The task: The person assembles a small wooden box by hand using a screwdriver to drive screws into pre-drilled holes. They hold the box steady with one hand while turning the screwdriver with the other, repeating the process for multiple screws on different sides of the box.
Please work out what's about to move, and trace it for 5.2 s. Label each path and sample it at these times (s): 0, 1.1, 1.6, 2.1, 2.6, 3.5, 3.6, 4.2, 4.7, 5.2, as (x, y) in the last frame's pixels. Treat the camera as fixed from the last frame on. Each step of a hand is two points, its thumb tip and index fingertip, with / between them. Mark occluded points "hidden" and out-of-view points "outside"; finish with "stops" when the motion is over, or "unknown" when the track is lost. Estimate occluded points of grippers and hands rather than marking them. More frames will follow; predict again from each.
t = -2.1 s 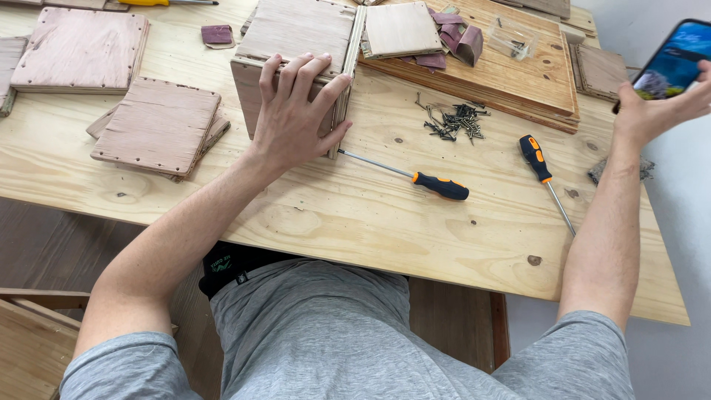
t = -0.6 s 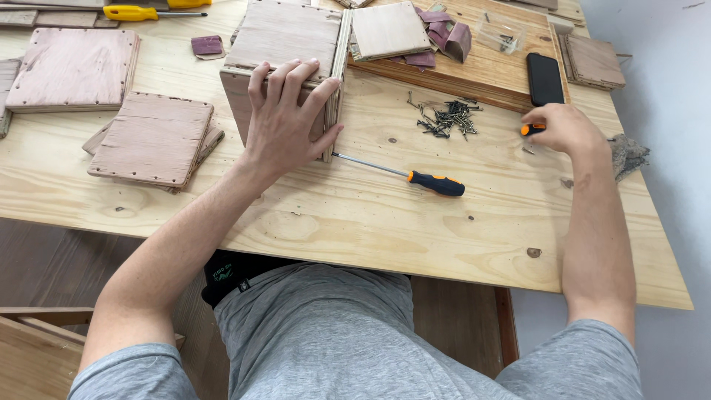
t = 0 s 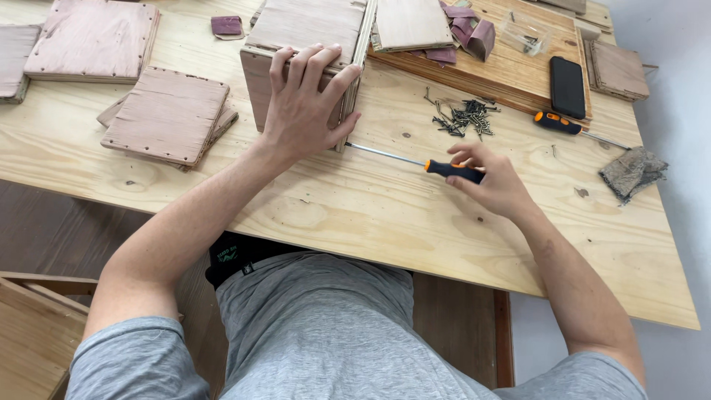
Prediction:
black and orange screwdriver: (431, 167) (435, 155) (435, 155) (437, 148) (435, 152) (437, 150) (438, 147) (437, 173) (434, 176) (450, 142)
left hand: (356, 112)/(354, 70) (358, 113)/(355, 70) (356, 113)/(354, 69) (363, 113)/(354, 65) (358, 108)/(352, 63) (349, 127)/(346, 124) (349, 127)/(344, 124) (347, 137)/(342, 135) (410, 134)/(421, 133) (360, 50)/(337, 22)
right hand: (449, 180)/(451, 154) (474, 147)/(476, 139) (476, 146)/(474, 132) (476, 164)/(477, 139) (477, 153)/(477, 130) (478, 141)/(471, 136) (474, 144)/(474, 133) (460, 178)/(458, 171) (453, 192)/(453, 179) (470, 151)/(468, 141)

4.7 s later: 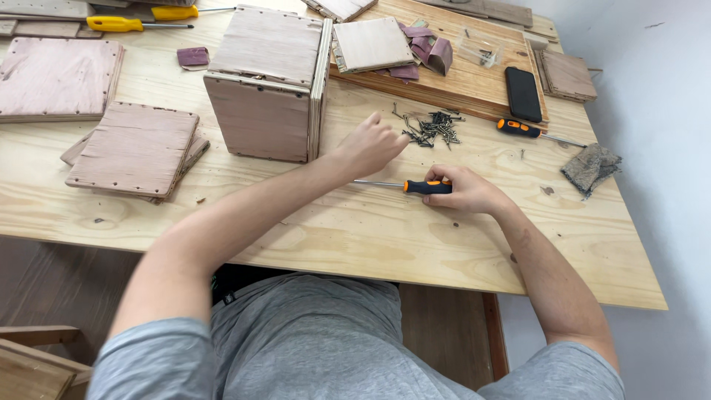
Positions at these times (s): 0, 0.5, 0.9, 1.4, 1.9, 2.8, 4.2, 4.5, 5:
black and orange screwdriver: (408, 187) (419, 154) (410, 152) (410, 155) (408, 152) (410, 156) (421, 154) stops
small plywood box: (268, 84) (274, 85) (273, 83) (274, 85) (275, 83) (273, 83) (288, 88) stops
left hand: (382, 148)/(393, 146) (324, 73)/(301, 49) (279, 64)/(259, 53) (278, 68)/(263, 54) (323, 103)/(312, 70) (320, 112)/(323, 77) (339, 128)/(299, 76) (336, 125)/(298, 74) (333, 121)/(311, 74)
right hand: (428, 201)/(427, 187) (440, 160)/(437, 151) (433, 161)/(431, 151) (431, 163)/(429, 153) (445, 150)/(431, 152) (445, 164)/(458, 142) (459, 152)/(468, 135) (456, 148)/(460, 134) (460, 146)/(466, 130)

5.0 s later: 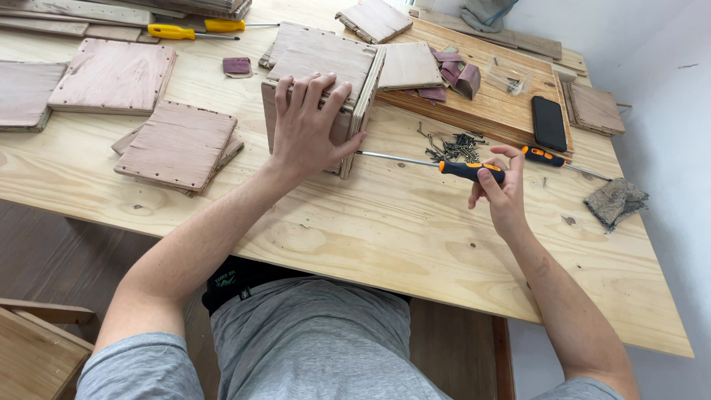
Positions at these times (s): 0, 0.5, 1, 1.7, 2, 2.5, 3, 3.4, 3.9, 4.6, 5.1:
left hand: (364, 132)/(348, 87) (364, 134)/(347, 89) (364, 134)/(347, 89) (352, 125)/(347, 89) (351, 127)/(346, 88) (352, 128)/(346, 88) (352, 128)/(346, 89) (353, 129)/(340, 90) (354, 131)/(350, 96) (359, 134)/(371, 109) (357, 132)/(368, 105)
right hand: (484, 167)/(492, 152) (482, 167)/(476, 165) (478, 167)/(467, 175) (476, 172)/(470, 177) (469, 178)/(474, 166) (482, 169)/(478, 161) (481, 167)/(474, 167) (483, 167)/(479, 161) (490, 165)/(491, 154) (487, 165)/(476, 162) (479, 171)/(487, 154)

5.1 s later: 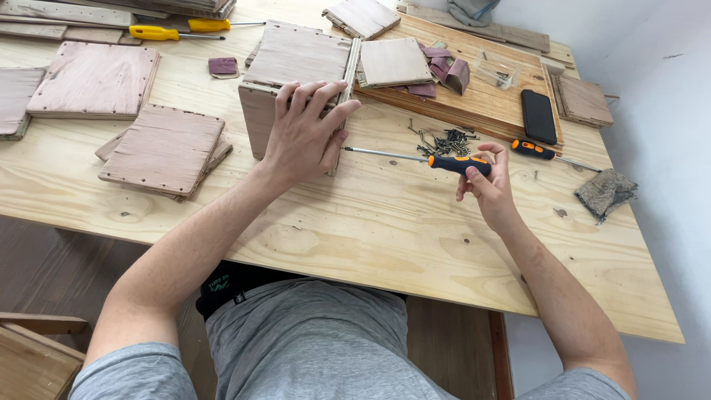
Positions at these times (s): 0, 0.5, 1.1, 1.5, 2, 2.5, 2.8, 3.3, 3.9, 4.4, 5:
black and orange screwdriver: (432, 161) (432, 164) (433, 168) (434, 165) (437, 162) (438, 163) (437, 167) (414, 197) (433, 167) (437, 154) (431, 144)
left hand: (346, 131)/(357, 104) (347, 131)/(358, 104) (347, 132)/(358, 104) (346, 131)/(358, 103) (346, 130)/(362, 109) (345, 132)/(358, 116) (345, 146)/(342, 142) (379, 156)/(379, 158) (371, 105)/(365, 93) (354, 126)/(351, 90) (348, 123)/(355, 99)
right hand: (471, 168)/(478, 149) (473, 163)/(471, 153) (477, 161)/(471, 156) (471, 166)/(471, 155) (480, 160)/(474, 150) (474, 166)/(482, 148) (465, 171)/(472, 152) (438, 204)/(430, 188) (470, 171)/(459, 158) (480, 166)/(470, 154) (471, 144)/(455, 143)

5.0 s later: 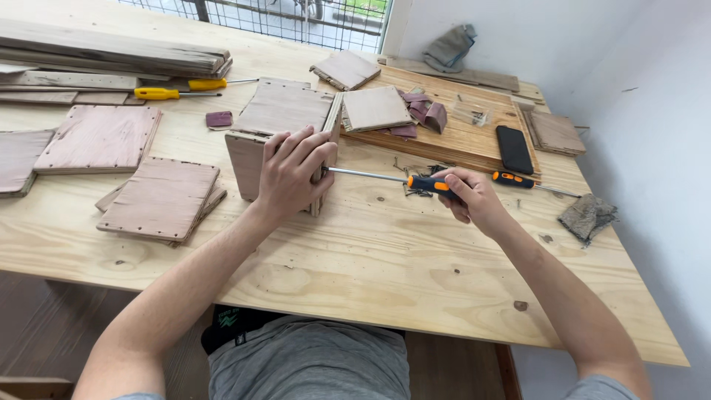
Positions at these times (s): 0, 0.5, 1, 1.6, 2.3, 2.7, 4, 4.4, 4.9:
left hand: (332, 168)/(336, 147) (331, 166)/(335, 143) (326, 168)/(335, 142) (325, 171)/(330, 138) (327, 174)/(330, 141) (326, 174)/(331, 142) (311, 178)/(331, 141) (311, 175)/(335, 143) (326, 173)/(341, 145)
right hand: (448, 181)/(433, 180) (439, 200)/(440, 179) (439, 200)/(443, 180) (456, 181)/(443, 175) (452, 182)/(439, 185) (443, 190)/(433, 197) (456, 189)/(454, 174) (457, 184)/(444, 174) (457, 196)/(465, 175)

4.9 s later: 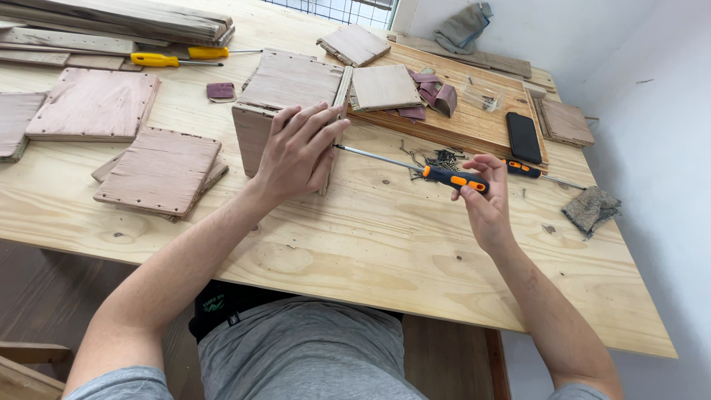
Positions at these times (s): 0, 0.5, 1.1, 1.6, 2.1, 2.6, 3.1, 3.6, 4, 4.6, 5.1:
black and orange screwdriver: (428, 171) (425, 172) (424, 174) (428, 173) (426, 174) (426, 174) (423, 175) (427, 173) (425, 178) (426, 181) (417, 201)
small dark screw: (338, 146) (337, 146) (336, 145) (336, 146) (338, 146) (339, 147) (339, 146) (339, 148) (340, 147) (342, 150) (380, 165)
left hand: (332, 151)/(349, 122) (334, 153)/(346, 124) (333, 154)/(345, 125) (332, 155)/(345, 124) (333, 154)/(345, 125) (333, 154)/(345, 125) (334, 154)/(346, 124) (333, 155)/(346, 125) (333, 154)/(346, 124) (334, 154)/(343, 133) (365, 160)/(365, 164)
right hand: (466, 181)/(476, 159) (455, 193)/(473, 164) (458, 188)/(472, 165) (463, 189)/(473, 165) (457, 191)/(464, 169) (467, 183)/(469, 163) (458, 188)/(465, 164) (461, 186)/(473, 156) (463, 181)/(463, 160) (459, 182)/(459, 164) (443, 201)/(439, 186)

